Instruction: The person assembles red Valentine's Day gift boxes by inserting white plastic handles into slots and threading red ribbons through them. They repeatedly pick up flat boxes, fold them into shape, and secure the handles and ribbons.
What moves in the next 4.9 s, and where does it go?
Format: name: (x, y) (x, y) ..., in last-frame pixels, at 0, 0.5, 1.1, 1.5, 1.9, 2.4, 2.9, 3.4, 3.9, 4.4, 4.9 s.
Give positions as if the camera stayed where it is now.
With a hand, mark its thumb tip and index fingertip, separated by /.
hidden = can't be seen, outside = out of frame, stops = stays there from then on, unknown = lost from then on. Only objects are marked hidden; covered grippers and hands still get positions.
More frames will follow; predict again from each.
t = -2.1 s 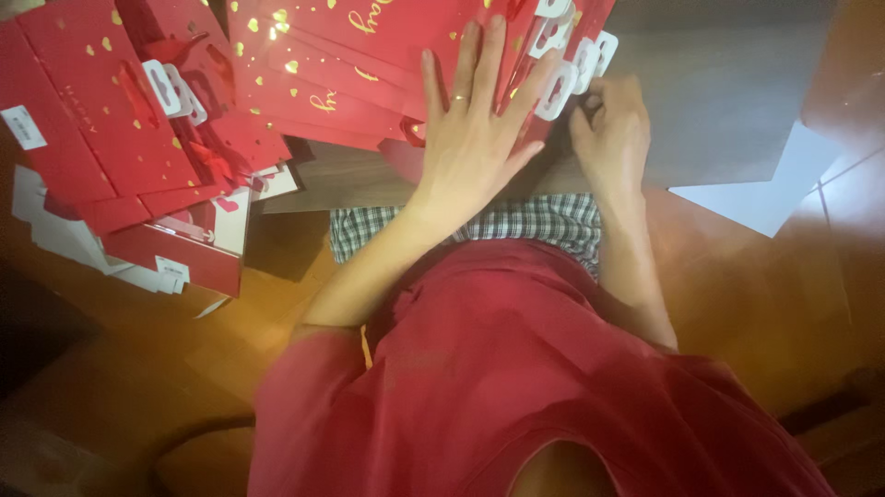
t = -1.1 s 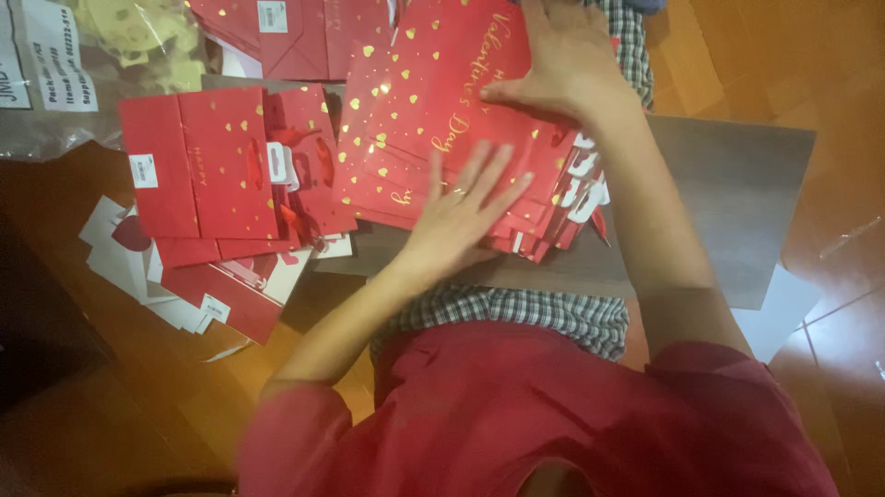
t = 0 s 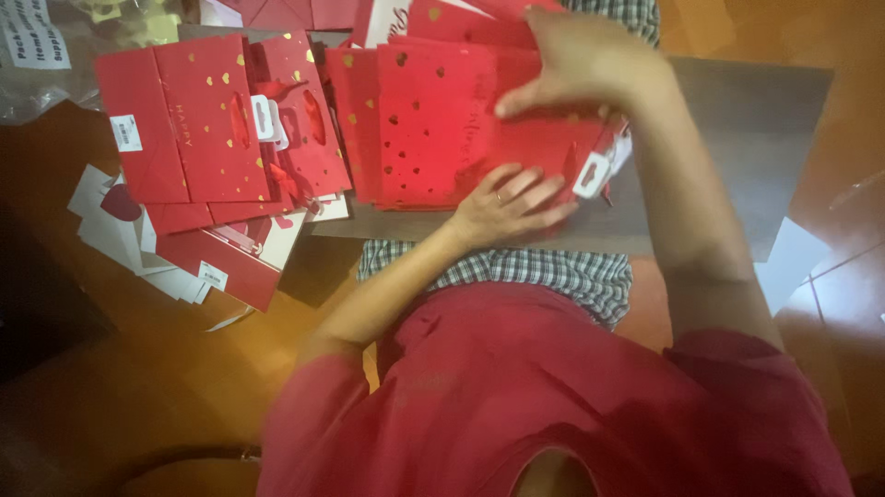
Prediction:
thick stack of red gift bags: (477, 121) (514, 177) (547, 150) (561, 144) (512, 143) (500, 148) (503, 147) (507, 147) (514, 147) (530, 155) (545, 147)
left hand: (557, 219)/(574, 203) (599, 267)/(625, 266) (567, 185)/(618, 142) (533, 133)/(545, 105) (531, 136)/(561, 71) (581, 176)/(641, 81) (594, 163)/(677, 66) (608, 149)/(673, 60) (608, 162)/(649, 86) (485, 200)/(468, 109) (413, 167)/(364, 110)
right hand: (504, 120)/(515, 23) (569, 191)/(570, 132) (576, 164)/(572, 113) (581, 158)/(580, 112) (595, 194)/(651, 85) (743, 218)/(739, 93) (744, 209)/(749, 94) (702, 192)/(717, 84) (684, 109)/(681, 83) (470, 230)/(503, 90) (463, 185)/(435, 98)

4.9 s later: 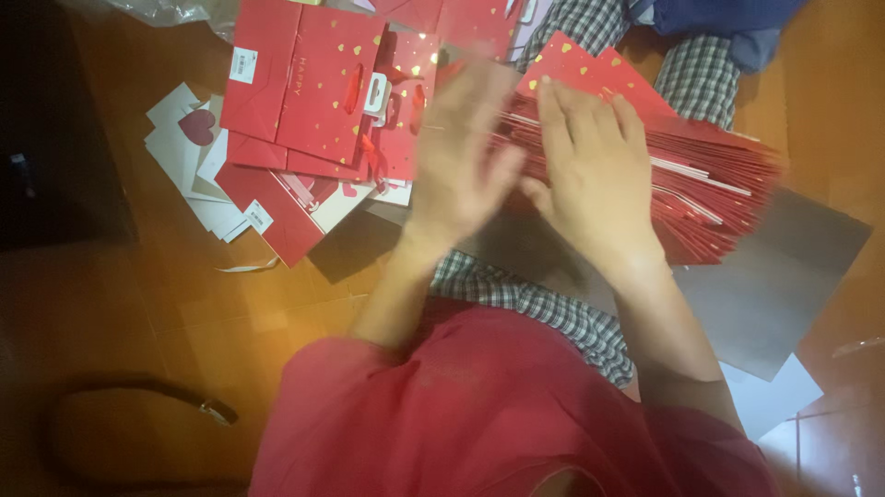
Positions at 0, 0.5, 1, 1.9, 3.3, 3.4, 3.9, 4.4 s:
thick stack of red gift bags: (622, 166) (636, 158) (642, 162) (648, 155) (628, 151) (627, 149) (611, 153) (599, 202)
left hand: (505, 145)/(493, 77) (477, 103)/(472, 45) (502, 102)/(505, 56) (543, 128)/(532, 51) (641, 222)/(689, 95) (642, 223)/(692, 96) (627, 191)/(667, 124) (625, 214)/(638, 199)
right hand: (532, 182)/(549, 92) (520, 173)/(552, 65) (522, 174)/(544, 66) (552, 192)/(630, 69) (871, 242)/(833, 142) outside/(844, 137) (809, 200)/(773, 122) (730, 261)/(717, 199)

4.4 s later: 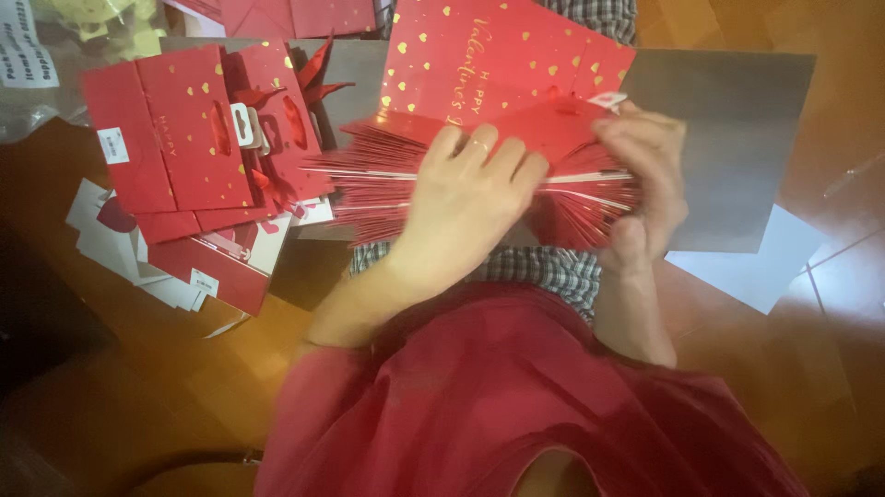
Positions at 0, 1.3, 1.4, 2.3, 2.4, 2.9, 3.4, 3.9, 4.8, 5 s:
thick stack of red gift bags: (484, 179) (488, 209) (489, 210) (477, 199) (477, 198) (498, 186) (506, 152) (498, 132) (662, 97) (589, 112)
few red Valentine's gift bags: (498, 69) (486, 75) (488, 73) (476, 129) hidden hidden hidden hidden hidden hidden
left hand: (520, 178)/(524, 160) (530, 256)/(574, 142) (530, 254)/(569, 150) (521, 228)/(537, 168) (518, 232)/(515, 175) (515, 238)/(542, 147) (527, 159)/(554, 127) (521, 170)/(595, 51) (521, 117)/(514, 48) (515, 139)/(513, 67)
right hand: (624, 207)/(604, 132) (521, 55)/(546, 16) (534, 52)/(545, 19) (545, 140)/(537, 120) (545, 148)/(535, 131) (749, 138)/(690, 64) (748, 185)/(715, 61) (720, 171)/(681, 70) (467, 258)/(558, 56) (389, 218)/(405, 60)

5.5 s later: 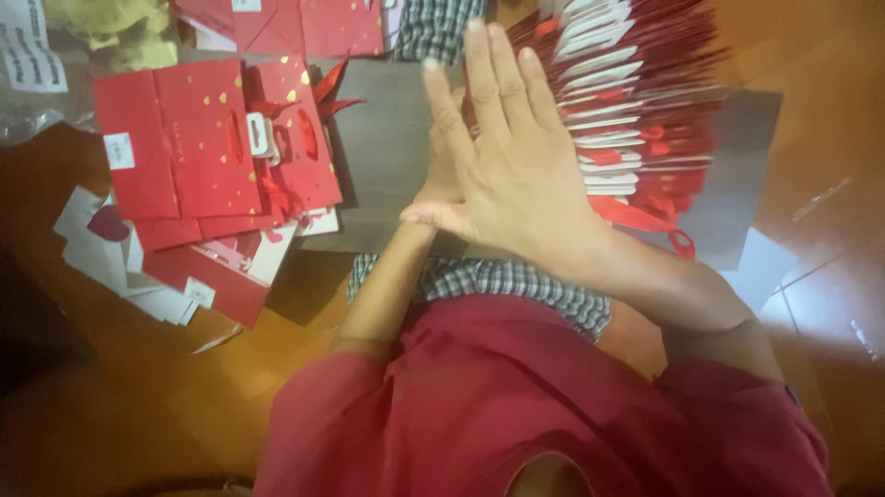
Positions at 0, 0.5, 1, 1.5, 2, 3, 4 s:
thick stack of red gift bags: (595, 110) (590, 108) (556, 98) stops
left hand: (488, 138)/(498, 69) (447, 117)/(467, 45) (463, 118)/(466, 91) (460, 124)/(457, 97) (462, 126)/(457, 88) (456, 136)/(435, 95) (473, 132)/(464, 83)
right hand: (404, 220)/(430, 51) (384, 224)/(380, 65) (536, 188)/(569, 126) (604, 121)/(602, 96) (585, 95)/(608, 77) (610, 57)/(607, 60) (654, 77)/(637, 51)

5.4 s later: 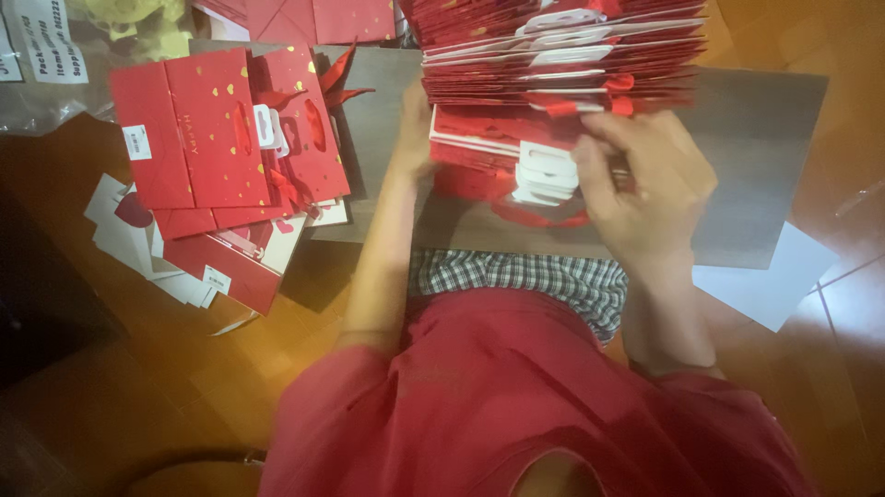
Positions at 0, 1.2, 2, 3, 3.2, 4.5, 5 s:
thick stack of red gift bags: (556, 86) (559, 97) (562, 93) (557, 86) (558, 87) (560, 90) (574, 97)
left hand: (475, 101)/(468, 64) (479, 109)/(472, 75) (478, 112)/(469, 73) (480, 108)/(471, 65) (479, 110)/(474, 71) (491, 122)/(476, 62) (484, 122)/(479, 75)
right hand: (587, 140)/(593, 127) (652, 92)/(671, 79) (671, 135)/(667, 123) (605, 168)/(577, 149) (601, 172)/(570, 153) (565, 135)/(581, 135) (649, 100)/(643, 98)

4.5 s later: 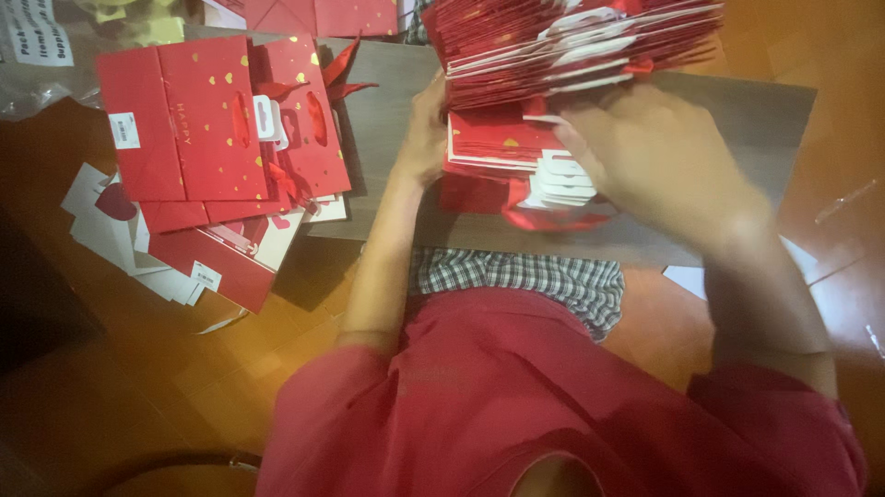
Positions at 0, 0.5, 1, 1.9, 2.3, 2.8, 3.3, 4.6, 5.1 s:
thick stack of red gift bags: (570, 90) (579, 98) (576, 92) (563, 88) (558, 97) (394, 111) (493, 93) (543, 97) (553, 97)
left hand: (497, 120)/(484, 59) (491, 119)/(487, 72) (489, 109)/(484, 74) (433, 85)/(473, 84) (435, 85)/(461, 87) (361, 147)/(382, 141) (394, 112)/(418, 105) (418, 90)/(437, 76) (415, 98)/(448, 83)
right hand: (576, 134)/(590, 135) (651, 103)/(644, 102) (720, 125)/(719, 78) (662, 108)/(659, 89) (645, 150)/(719, 93) (565, 246)/(594, 200) (633, 202)/(658, 176) (554, 204)/(632, 148) (555, 180)/(618, 57)

